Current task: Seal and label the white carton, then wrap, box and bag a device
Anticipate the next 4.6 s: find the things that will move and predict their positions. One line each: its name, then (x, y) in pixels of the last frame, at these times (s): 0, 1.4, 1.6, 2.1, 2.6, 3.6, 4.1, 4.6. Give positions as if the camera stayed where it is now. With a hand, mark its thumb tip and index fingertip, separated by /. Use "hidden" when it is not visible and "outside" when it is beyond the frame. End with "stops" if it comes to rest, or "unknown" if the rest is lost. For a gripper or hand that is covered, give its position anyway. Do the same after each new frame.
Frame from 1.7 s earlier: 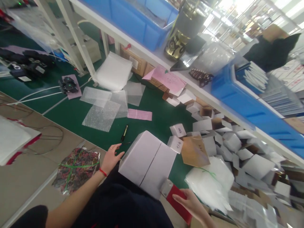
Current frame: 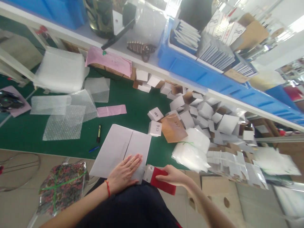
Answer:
red tape dispenser: (160, 179) (161, 177) (161, 177) (173, 184) (188, 192) (182, 171) (179, 172) (163, 174)
left hand: (138, 179)/(143, 160) (136, 179)/(146, 166) (136, 175)/(147, 165) (136, 176)/(143, 162) (140, 173)/(147, 165) (151, 180)/(152, 181) (174, 168)/(173, 169) (159, 176)/(158, 180)

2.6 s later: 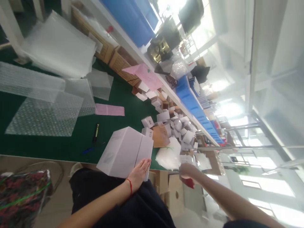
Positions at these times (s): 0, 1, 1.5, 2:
red tape dispenser: (187, 179) (185, 165) (175, 169) (159, 174)
left hand: (146, 173)/(152, 166) (158, 176)/(158, 178) (172, 166)/(169, 167) (159, 174)/(156, 179)
right hand: (179, 173)/(181, 173) (189, 160)/(186, 166) (181, 169)/(174, 161) (159, 167)/(153, 166)

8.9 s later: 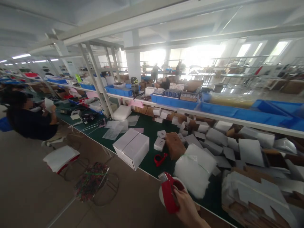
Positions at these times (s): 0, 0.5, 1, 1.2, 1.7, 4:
red tape dispenser: (170, 193) (167, 168) (149, 158) (145, 159) (134, 152) (144, 156)
right hand: (175, 205)/(168, 190) (169, 176)/(166, 169) (149, 161)/(146, 163) (146, 161)/(143, 163) (134, 157)/(134, 160) (142, 154)/(146, 160)

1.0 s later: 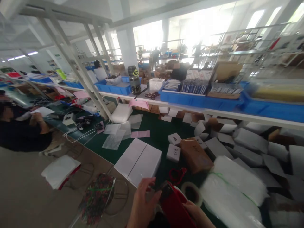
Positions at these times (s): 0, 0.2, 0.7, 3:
red tape dispenser: (172, 203) (166, 209) (148, 200) (161, 190)
left hand: (156, 193)/(156, 184) (159, 187)/(161, 189) (143, 180)/(138, 190) (142, 174)/(145, 161)
right hand: (173, 205)/(166, 204) (168, 208)/(162, 205) (151, 216)/(150, 215) (157, 187)/(164, 195)

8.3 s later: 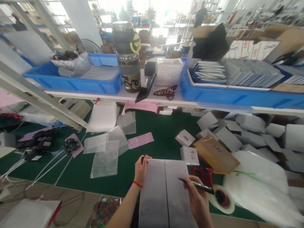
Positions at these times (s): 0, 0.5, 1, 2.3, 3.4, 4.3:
white carton: (165, 193) (164, 192) (161, 192) (154, 189) (156, 182) (157, 182)
black marker pen: (196, 185) (202, 195) (208, 204) (183, 162) (165, 170) (162, 168)
black marker cap: (143, 160) (135, 168) (127, 182) (122, 215) (139, 177) (139, 177)
left hand: (147, 155)/(147, 164) (139, 162)/(142, 169) (130, 175)/(135, 175) (126, 207)/(129, 210) (142, 173)/(141, 174) (143, 172)/(142, 174)

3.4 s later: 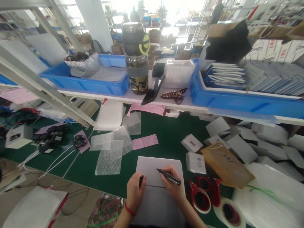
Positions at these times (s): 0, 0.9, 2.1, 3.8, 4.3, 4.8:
white carton: (159, 190) (159, 190) (159, 190) hidden (166, 181) (176, 152)
black marker pen: (169, 177) (166, 174) (172, 175) (207, 198) (185, 199) (169, 200)
right hand: (162, 173)/(162, 174) (160, 171)/(160, 173) (165, 171)/(167, 174) (200, 196)/(200, 210) unknown

